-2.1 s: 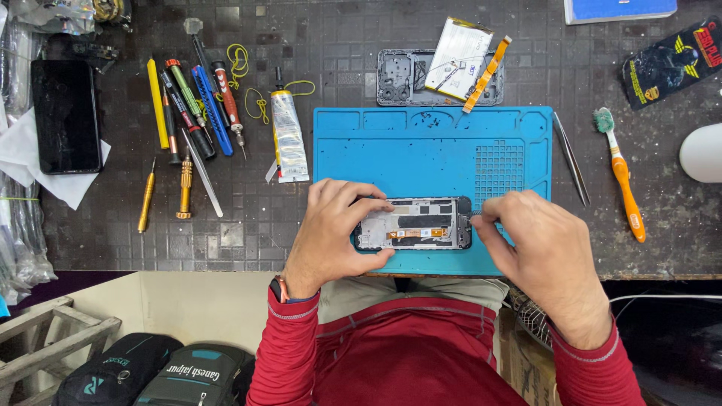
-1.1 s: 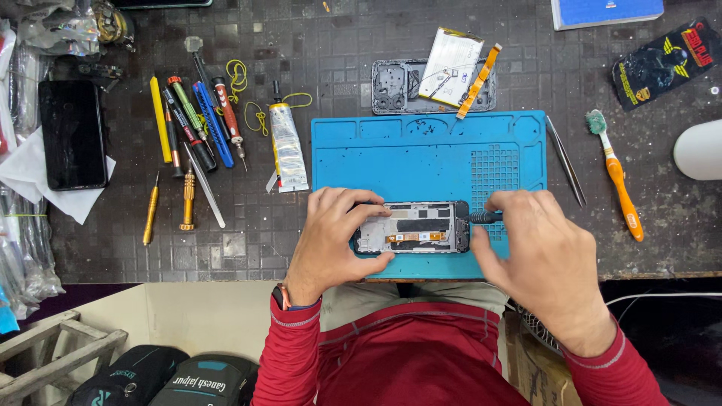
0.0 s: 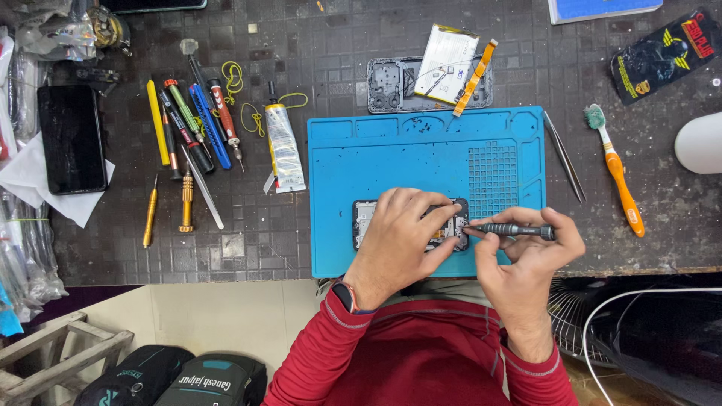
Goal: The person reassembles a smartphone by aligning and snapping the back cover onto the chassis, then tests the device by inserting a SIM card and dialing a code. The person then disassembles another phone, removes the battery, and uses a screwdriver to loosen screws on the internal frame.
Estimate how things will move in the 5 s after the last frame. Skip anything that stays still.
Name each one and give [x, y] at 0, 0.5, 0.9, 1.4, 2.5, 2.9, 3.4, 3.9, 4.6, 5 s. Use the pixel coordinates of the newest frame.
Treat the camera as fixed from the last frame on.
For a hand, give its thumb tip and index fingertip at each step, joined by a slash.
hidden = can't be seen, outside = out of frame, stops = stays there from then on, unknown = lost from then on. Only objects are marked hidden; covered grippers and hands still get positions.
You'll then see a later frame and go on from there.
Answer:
grey metal precision screwdriver: [509, 229] [504, 230] [506, 226] [524, 212] [535, 212] [529, 218] [512, 228] [498, 232] [498, 229] [491, 227]
left hand: [454, 241]/[454, 209] [455, 259]/[455, 212] [455, 256]/[454, 210] [459, 251]/[460, 227] [440, 172]/[434, 169] [430, 131]/[431, 114] [425, 253]/[417, 187] [415, 246]/[419, 191] stops
right hand: [487, 233]/[537, 210] [484, 237]/[527, 207] [485, 234]/[526, 201] [514, 216]/[561, 187] [520, 214]/[571, 190] [512, 219]/[567, 197] [486, 230]/[545, 204] [472, 234]/[524, 212] [473, 230]/[521, 208] [461, 227]/[479, 220]

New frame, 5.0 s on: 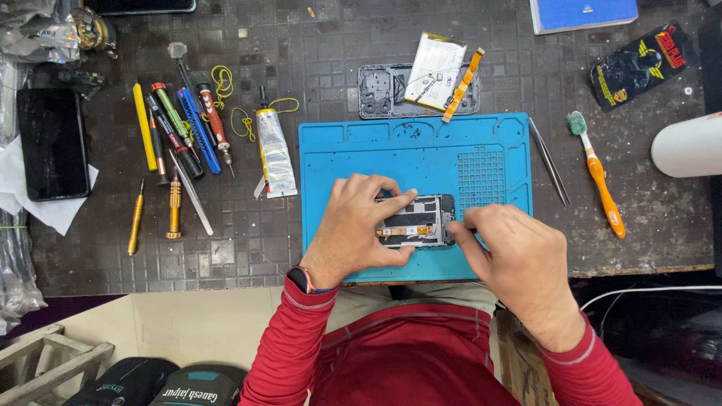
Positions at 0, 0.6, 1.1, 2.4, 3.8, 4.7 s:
grey metal precision screwdriver: [483, 229] [471, 225] [477, 222] [496, 217] [502, 226] [502, 230]
left hand: [409, 249]/[415, 196] [407, 250]/[414, 198] [409, 252]/[414, 197] [431, 256]/[427, 207] [429, 234]/[421, 231] [427, 235]/[422, 230]
right hand: [455, 229]/[473, 222] [474, 242]/[472, 215] [467, 228]/[475, 205] [479, 223]/[519, 199] [487, 231]/[528, 207] [488, 231]/[526, 213]

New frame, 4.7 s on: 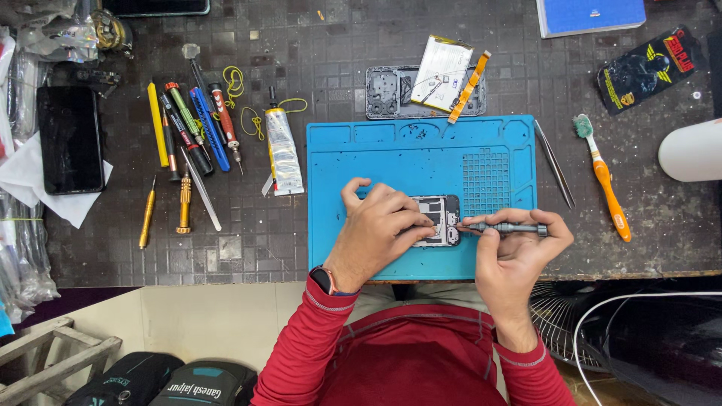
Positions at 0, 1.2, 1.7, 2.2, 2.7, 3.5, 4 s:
grey metal precision screwdriver: [504, 228] [471, 221] [487, 214] [497, 216] [525, 215] [519, 203] [521, 143]
left hand: [430, 232]/[424, 228] [429, 228]/[425, 224] [431, 229]/[427, 223] [431, 221]/[427, 219] [425, 130]/[426, 129] [441, 239]/[438, 189] [431, 260]/[438, 197]
right hand: [490, 229]/[528, 211] [472, 234]/[473, 210] [473, 224]/[504, 195] [481, 225]/[519, 197] [507, 216]/[553, 197] [503, 203]/[560, 159] [510, 141]/[546, 105]

